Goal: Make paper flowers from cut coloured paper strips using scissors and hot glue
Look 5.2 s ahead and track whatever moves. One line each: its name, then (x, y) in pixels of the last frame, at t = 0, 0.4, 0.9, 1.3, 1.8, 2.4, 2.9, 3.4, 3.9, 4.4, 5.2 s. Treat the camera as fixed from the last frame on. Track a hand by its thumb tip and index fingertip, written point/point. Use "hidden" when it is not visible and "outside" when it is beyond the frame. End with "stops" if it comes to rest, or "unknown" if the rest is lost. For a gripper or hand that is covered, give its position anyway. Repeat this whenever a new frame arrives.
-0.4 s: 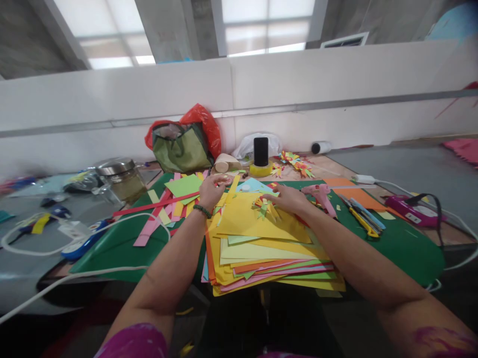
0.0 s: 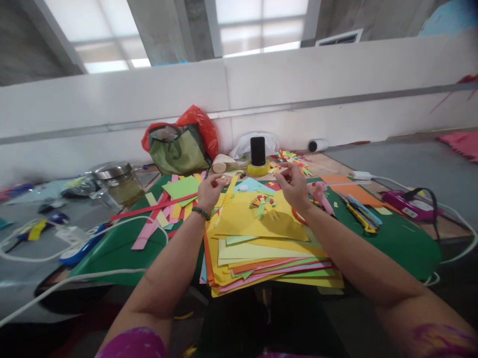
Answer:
light green paper sheet: (181, 188) (181, 188) (181, 188) (181, 188) (181, 188) (181, 188) (181, 188) (197, 181) (196, 185) (195, 184) (169, 179)
left hand: (225, 179)/(226, 180) (231, 180)/(234, 186) (231, 182)/(226, 186) (233, 177)/(226, 183) (232, 178)/(228, 183) (210, 167)/(212, 169) (212, 183)/(212, 185) (201, 189)/(190, 179) (195, 203)/(193, 186) (198, 198)/(197, 195) (191, 191)/(188, 181)
right hand: (276, 174)/(279, 166) (271, 177)/(272, 175) (271, 178)/(272, 176) (272, 176)/(274, 173) (272, 177)/(274, 172) (270, 181)/(271, 176) (269, 181)/(269, 177) (266, 183)/(267, 179) (264, 185)/(266, 182) (262, 187)/(264, 184) (260, 190)/(262, 187)

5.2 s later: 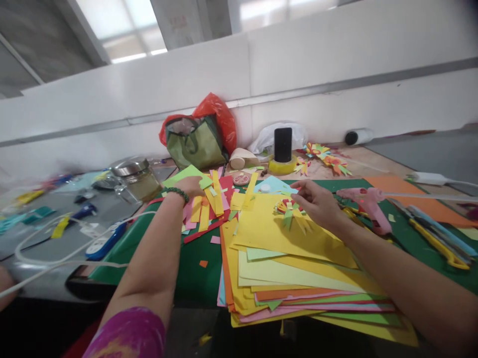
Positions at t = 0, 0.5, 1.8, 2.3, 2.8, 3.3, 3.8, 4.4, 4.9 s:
light green paper sheet: (184, 178) (183, 181) (183, 162) (179, 146) (185, 188) (191, 191) stops
left hand: (208, 190)/(204, 178) (215, 197)/(212, 187) (181, 171)/(182, 169) (174, 158)/(179, 146) (231, 191)/(225, 180) (245, 211)/(246, 195) (303, 178)/(298, 176) (293, 174)/(295, 174) (301, 181)/(297, 177)
right hand: (290, 194)/(291, 191) (292, 194)/(292, 190) (292, 194)/(292, 190) (292, 193)/(292, 190) (319, 172)/(321, 169) (325, 170)/(326, 166) (330, 169)/(329, 166) (325, 169)/(324, 166) (325, 169)/(324, 166)

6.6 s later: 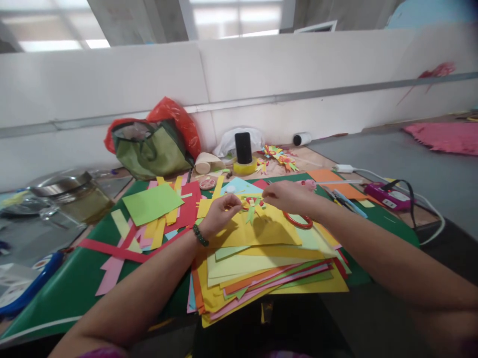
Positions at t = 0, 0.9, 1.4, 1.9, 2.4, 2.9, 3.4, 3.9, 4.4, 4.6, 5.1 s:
pink hot glue gun: (308, 185) hidden hidden (283, 192) (266, 197) (268, 197) (272, 198) (272, 172) (259, 186) (258, 186) (264, 180)
left hand: (243, 206)/(241, 209) (248, 233)/(246, 235) (243, 217)/(241, 219) (246, 227)/(245, 231) (246, 228)/(245, 231) (248, 228)/(247, 232) (247, 229)/(245, 231) (250, 213)/(244, 212) (245, 210)/(248, 211) (245, 210)/(247, 211) (246, 206)/(241, 206)
right hand: (268, 198)/(270, 204) (273, 182)/(283, 192) unknown

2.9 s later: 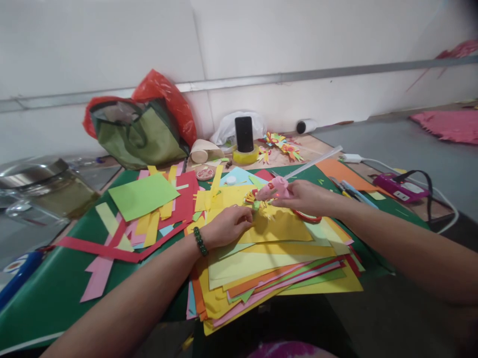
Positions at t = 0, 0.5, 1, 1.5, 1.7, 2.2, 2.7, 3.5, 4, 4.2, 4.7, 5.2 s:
pink hot glue gun: (274, 189) (279, 190) (279, 161) (262, 177) (261, 176) (269, 169) (268, 168) (279, 160) (279, 162) (276, 165) (278, 163) (273, 166)
left hand: (251, 223)/(250, 227) (250, 223)/(248, 227) (254, 207)/(247, 206) (247, 203)/(250, 204) (246, 203)/(249, 204) (249, 199)/(243, 199) (259, 190)/(245, 186) (254, 188)/(240, 181) (247, 179)/(245, 187) (253, 185)/(256, 198) (253, 188)/(244, 190) (253, 186)/(246, 190)
right hand: (271, 201)/(293, 207) (274, 201)/(296, 205) (264, 177)/(272, 179) (256, 190)/(257, 183) (257, 188)/(256, 182) (258, 181)/(261, 172) (249, 190)/(254, 181) (255, 180)/(272, 186) (257, 180)/(261, 181) (255, 185)/(257, 183) (255, 178)/(261, 179) (255, 184)/(260, 181)

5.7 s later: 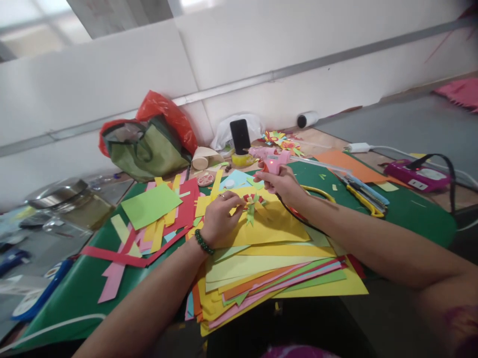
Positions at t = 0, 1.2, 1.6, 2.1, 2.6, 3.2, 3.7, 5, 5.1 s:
pink hot glue gun: (271, 159) (254, 183) (257, 178) (263, 180) (263, 190) (262, 193) (261, 177) (253, 181) (253, 181)
left hand: (241, 204)/(245, 207) (244, 210)/(245, 215) (240, 210)/(243, 215) (237, 226)/(243, 227) (237, 226)/(244, 226) (237, 227)/(244, 228) (239, 226)/(243, 226) (239, 214)/(244, 212) (237, 216)/(244, 211)
right hand: (254, 174)/(258, 171) (250, 199)/(252, 182) (252, 190)/(254, 178) (260, 195)/(275, 197) (262, 204)/(280, 205) (263, 211)/(280, 208) (252, 194)/(257, 189) (253, 200)/(256, 194) (253, 200)/(256, 194)

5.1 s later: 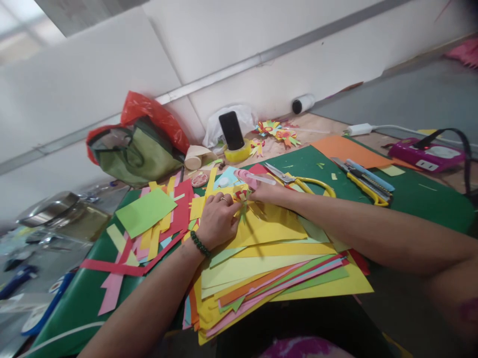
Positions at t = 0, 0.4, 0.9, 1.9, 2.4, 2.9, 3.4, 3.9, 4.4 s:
pink hot glue gun: (246, 178) (247, 179) (248, 179) (249, 178) (250, 178) (263, 156) (316, 136) (323, 150) (325, 152)
left hand: (232, 216)/(239, 210) (229, 214)/(240, 208) (233, 217)/(238, 214) (224, 214)/(236, 206) (231, 218)/(243, 208) (207, 190)/(202, 190) (206, 187)/(204, 194) (203, 186)/(201, 193) unknown

